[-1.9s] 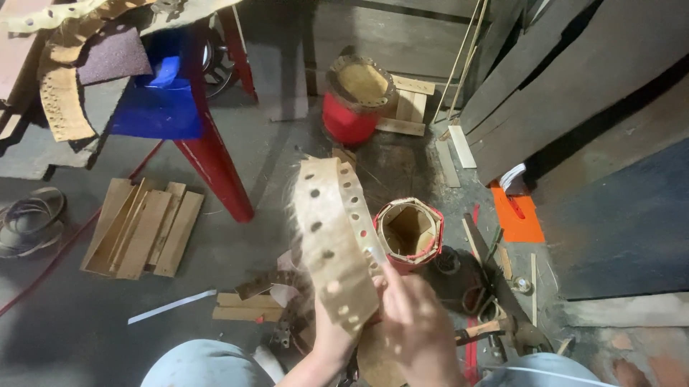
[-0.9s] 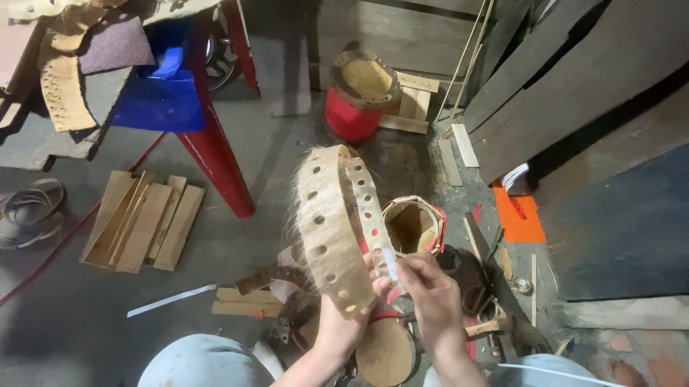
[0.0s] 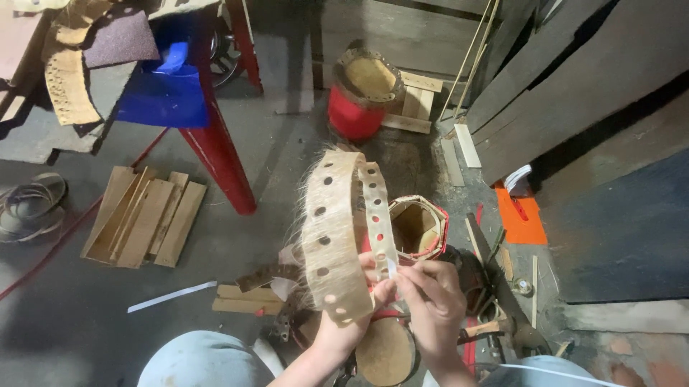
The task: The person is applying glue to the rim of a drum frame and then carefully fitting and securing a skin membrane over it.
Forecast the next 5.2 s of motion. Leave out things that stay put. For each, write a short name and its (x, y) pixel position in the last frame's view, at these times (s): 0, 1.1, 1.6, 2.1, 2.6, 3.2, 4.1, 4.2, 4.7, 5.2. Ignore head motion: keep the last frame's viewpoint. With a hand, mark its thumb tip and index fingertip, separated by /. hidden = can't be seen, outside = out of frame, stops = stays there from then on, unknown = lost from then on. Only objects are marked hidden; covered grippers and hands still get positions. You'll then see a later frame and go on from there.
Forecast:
perforated tan hide strip: (332, 224) (336, 221) (356, 221) (371, 228) (362, 212) (382, 218) (410, 231) (396, 228) (386, 226) (373, 221)
short white plastic strip: (392, 268) (411, 288) (416, 277) (427, 279) (431, 275) (417, 264) hidden hidden hidden (405, 263)
left hand: (390, 287)/(379, 261) (403, 306)/(402, 286) (412, 302)/(408, 294) (420, 281)/(424, 256) (418, 298)/(418, 278) (407, 295)/(402, 274) (405, 299)/(405, 268) (398, 301)/(400, 278) stops
right hand: (399, 281)/(399, 268) (413, 271)/(417, 278) (414, 278)/(417, 282) (423, 281)/(429, 288) (429, 291)/(429, 272) (424, 289)/(420, 279) (418, 293)/(414, 276) (416, 290)/(413, 280) stops

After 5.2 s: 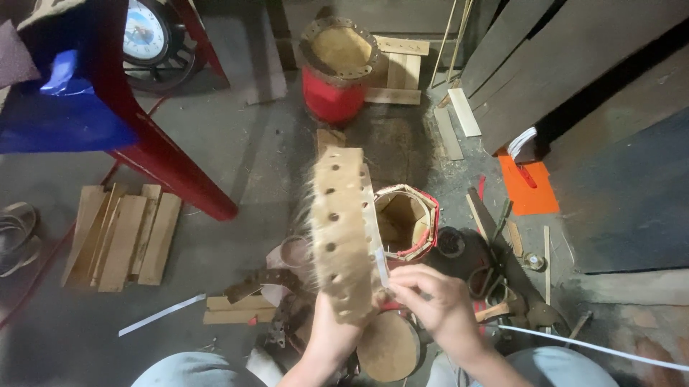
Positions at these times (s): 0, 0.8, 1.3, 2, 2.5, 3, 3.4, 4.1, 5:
left hand: (376, 305)/(374, 282) (380, 298)/(375, 282) (380, 298)/(376, 280) (383, 298)/(377, 280) (380, 295)/(370, 257) (380, 296)/(377, 281) stops

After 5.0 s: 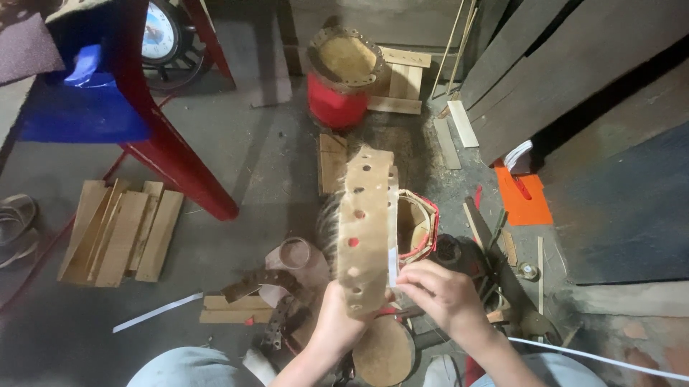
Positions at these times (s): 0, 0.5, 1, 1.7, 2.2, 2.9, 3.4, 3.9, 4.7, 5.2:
perforated tan hide strip: (365, 220) (377, 223) (367, 219) (375, 222) (370, 221) (359, 216) (332, 212) (325, 211) (382, 152) (392, 178)
short white plastic strip: (393, 267) (393, 269) (392, 271) (394, 268) (395, 266) (404, 271) (393, 316) (381, 368) stops
left hand: (387, 299)/(384, 279) (384, 301)/(389, 291) (383, 302)/(382, 296) (384, 300)/(388, 286) (388, 301)/(388, 290) (385, 300)/(384, 266) (381, 300)/(386, 256) (388, 296)/(391, 251) (331, 220)/(319, 215) (330, 233)/(327, 229)
right hand: (403, 290)/(399, 280) (401, 293)/(396, 285) (401, 296)/(396, 289) (400, 293)/(395, 284) (401, 294)/(398, 289) (419, 281)/(416, 279) (457, 336)/(460, 344) (420, 259)/(405, 259) (466, 211)/(458, 210) (467, 225)/(461, 224)

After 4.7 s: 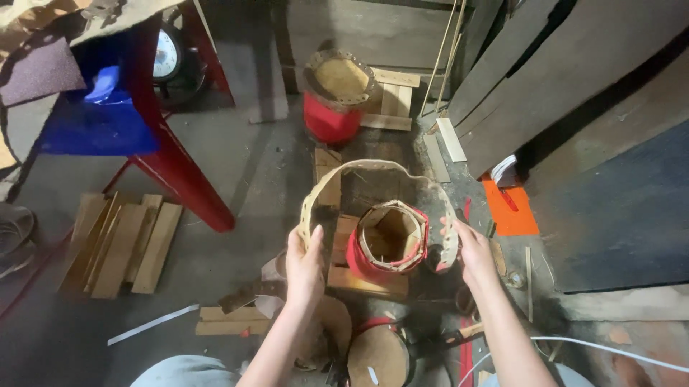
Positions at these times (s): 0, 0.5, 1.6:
perforated tan hide strip: (371, 164) (382, 189) (351, 225)
left hand: (323, 228)/(311, 224) (322, 241)/(319, 238) (350, 277)/(346, 266)
right hand: (451, 220)/(444, 219) (454, 234)/(448, 233) (449, 255)/(438, 254)

